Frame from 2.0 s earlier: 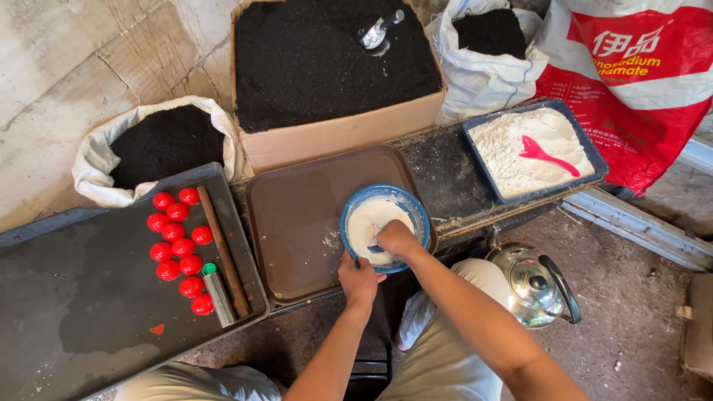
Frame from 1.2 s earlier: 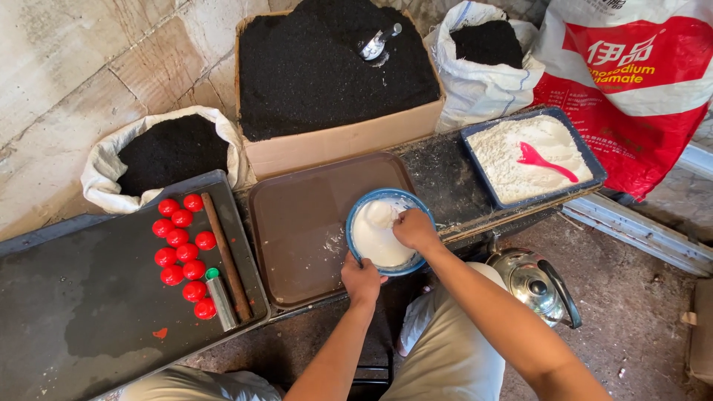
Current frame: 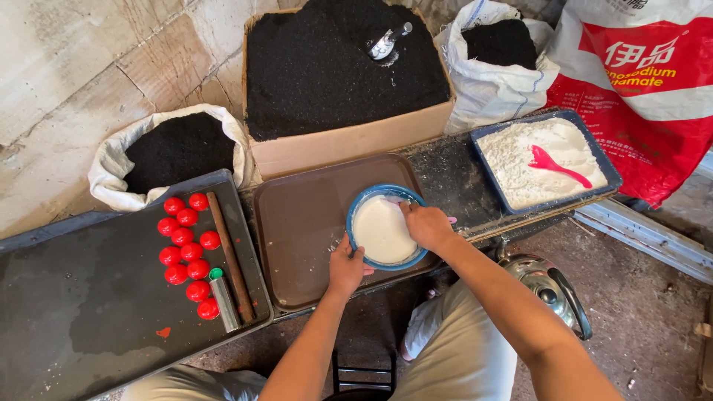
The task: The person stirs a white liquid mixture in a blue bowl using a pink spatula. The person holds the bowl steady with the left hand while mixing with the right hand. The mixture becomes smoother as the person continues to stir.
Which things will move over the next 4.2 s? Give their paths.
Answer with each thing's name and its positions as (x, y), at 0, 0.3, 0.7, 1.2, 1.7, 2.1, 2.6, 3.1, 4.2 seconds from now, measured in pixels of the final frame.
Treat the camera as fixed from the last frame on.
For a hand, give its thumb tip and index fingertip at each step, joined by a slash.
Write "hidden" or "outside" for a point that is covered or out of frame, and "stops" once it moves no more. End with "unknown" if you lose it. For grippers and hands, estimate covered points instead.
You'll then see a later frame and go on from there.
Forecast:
blue mixing bowl: (388, 227) (387, 227) (385, 229) (384, 232) (384, 232) (385, 229) (378, 228) (377, 240) (383, 237)
pale pink spatula: (410, 207) (407, 208) (393, 225) (398, 239) (419, 217) (414, 210) (386, 206) (389, 239) (406, 215)
left hand: (359, 249)/(346, 235) (359, 241)/(350, 219) (349, 231)/(345, 212) (348, 230)/(348, 211) (350, 247)/(338, 237) (362, 258)/(345, 244) (344, 244)/(336, 225) (345, 235)/(346, 215) (351, 256)/(340, 237)
right hand: (412, 219)/(405, 208) (402, 217)/(395, 207) (391, 231)/(383, 222) (405, 250)/(389, 240) (421, 224)/(415, 211) (412, 219)/(405, 205) (381, 216)/(376, 208) (399, 249)/(378, 234) (400, 225)/(398, 219)

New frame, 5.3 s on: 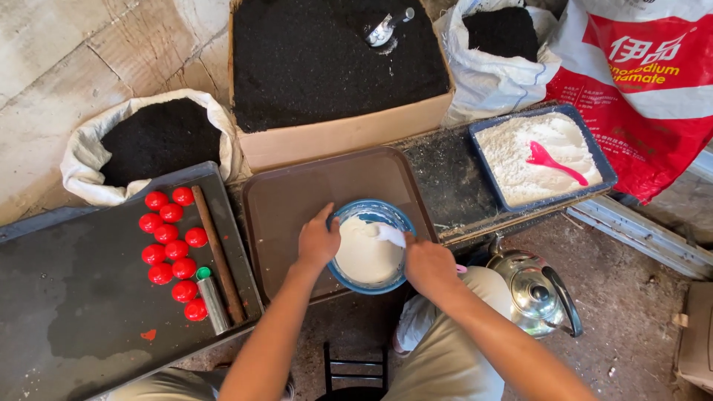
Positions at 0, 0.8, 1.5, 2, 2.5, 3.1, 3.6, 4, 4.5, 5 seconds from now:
pale pink spatula: (408, 243) (402, 218) (375, 221) (378, 243) (405, 251) (395, 219) (399, 243) (390, 252) (368, 252) (388, 249)
left hand: (335, 220)/(331, 205) (336, 262)/(325, 243) (338, 218)/(342, 201) (344, 222)/(357, 202) (343, 216)/(352, 197) (330, 266)/(326, 255) (330, 266)/(327, 257) (332, 266)/(329, 257) (330, 264)/(327, 256) (333, 258)/(330, 251)
right hand: (414, 258)/(409, 239) (397, 228)/(393, 217) (379, 232)/(363, 221) (388, 255)/(368, 245) (419, 262)/(400, 249) (398, 229)/(386, 215) (399, 250)/(388, 236) (387, 255)/(379, 243) (369, 258)/(362, 247) (392, 251)/(381, 237)

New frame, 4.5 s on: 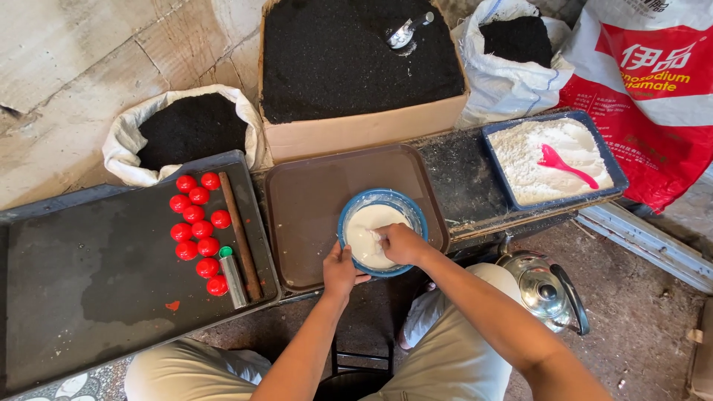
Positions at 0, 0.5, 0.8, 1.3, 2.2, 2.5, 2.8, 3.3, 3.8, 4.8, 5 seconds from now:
pale pink spatula: (381, 237) (400, 234) (425, 225) (435, 206) (415, 208) (417, 210) (421, 231) (408, 245) (390, 242) (410, 214) (425, 204)
left hand: (344, 247)/(341, 241) (347, 241)/(344, 235) (348, 241)/(345, 236) (349, 240)/(344, 235) (349, 243)/(346, 238) (353, 244)/(350, 241) stops
right hand: (381, 242)/(375, 233) (404, 235)/(395, 223) (428, 231)/(420, 215) (437, 212)/(430, 191) (423, 217)/(411, 203) (422, 221)/(421, 219) (421, 236)/(425, 237) (406, 248)/(406, 245) (390, 246)/(393, 242) (414, 222)/(408, 211) (431, 210)/(427, 197)

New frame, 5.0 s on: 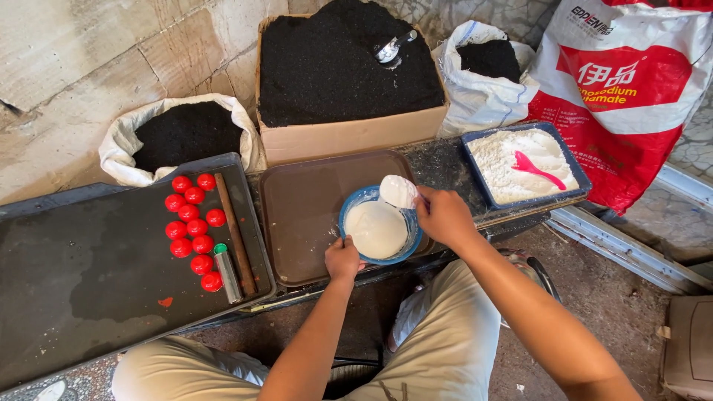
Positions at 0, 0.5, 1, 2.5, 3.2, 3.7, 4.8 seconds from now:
pale pink spatula: (413, 197) (408, 212) (403, 212) (386, 232) (421, 197) (422, 193) (411, 208)
right hand: (419, 202)/(414, 192) (411, 220)/(405, 205) (402, 212)/(400, 205) (391, 232)/(383, 232) (426, 199)/(422, 191) (424, 197)/(419, 186) (414, 218)/(414, 219)

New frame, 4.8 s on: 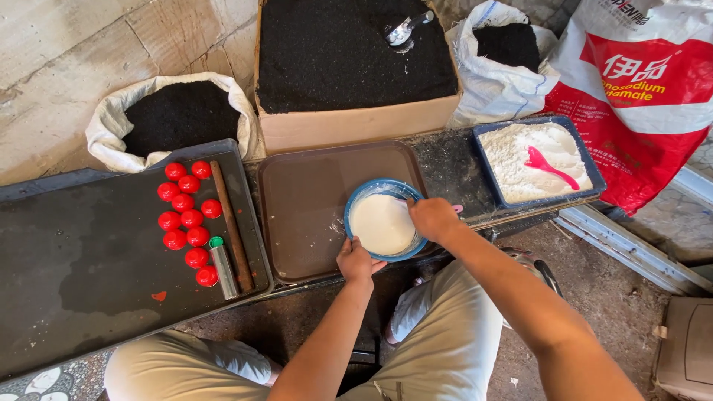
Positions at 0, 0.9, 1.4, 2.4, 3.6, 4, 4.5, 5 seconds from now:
pale pink spatula: (417, 204) (411, 236) (389, 239) (378, 213) (441, 188) (441, 189) (431, 198) (416, 201)
right hand: (420, 215)/(420, 216) (413, 234)/(411, 236) (391, 242)/(392, 240) (386, 219)/(382, 219) (448, 196)/(444, 183) (446, 200)/(443, 182) (435, 206)/(432, 190) (420, 218)/(415, 199)

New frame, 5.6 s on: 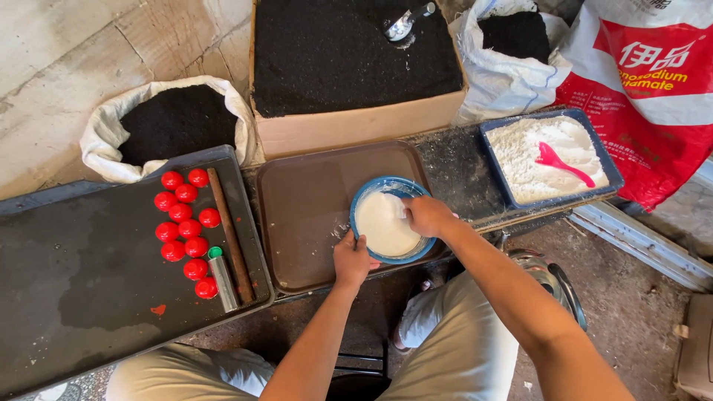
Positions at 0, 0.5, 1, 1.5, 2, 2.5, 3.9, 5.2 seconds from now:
pale pink spatula: (407, 208) (390, 224) (412, 228) (429, 201) (426, 213) (417, 238) (414, 220) (466, 194)
right hand: (407, 211)/(406, 215) (391, 229)/(391, 234) (418, 230)/(411, 224) (439, 208)/(428, 196) (433, 226)/(437, 226) (420, 237)/(422, 242) (422, 226)/(417, 216) (471, 210)/(472, 191)

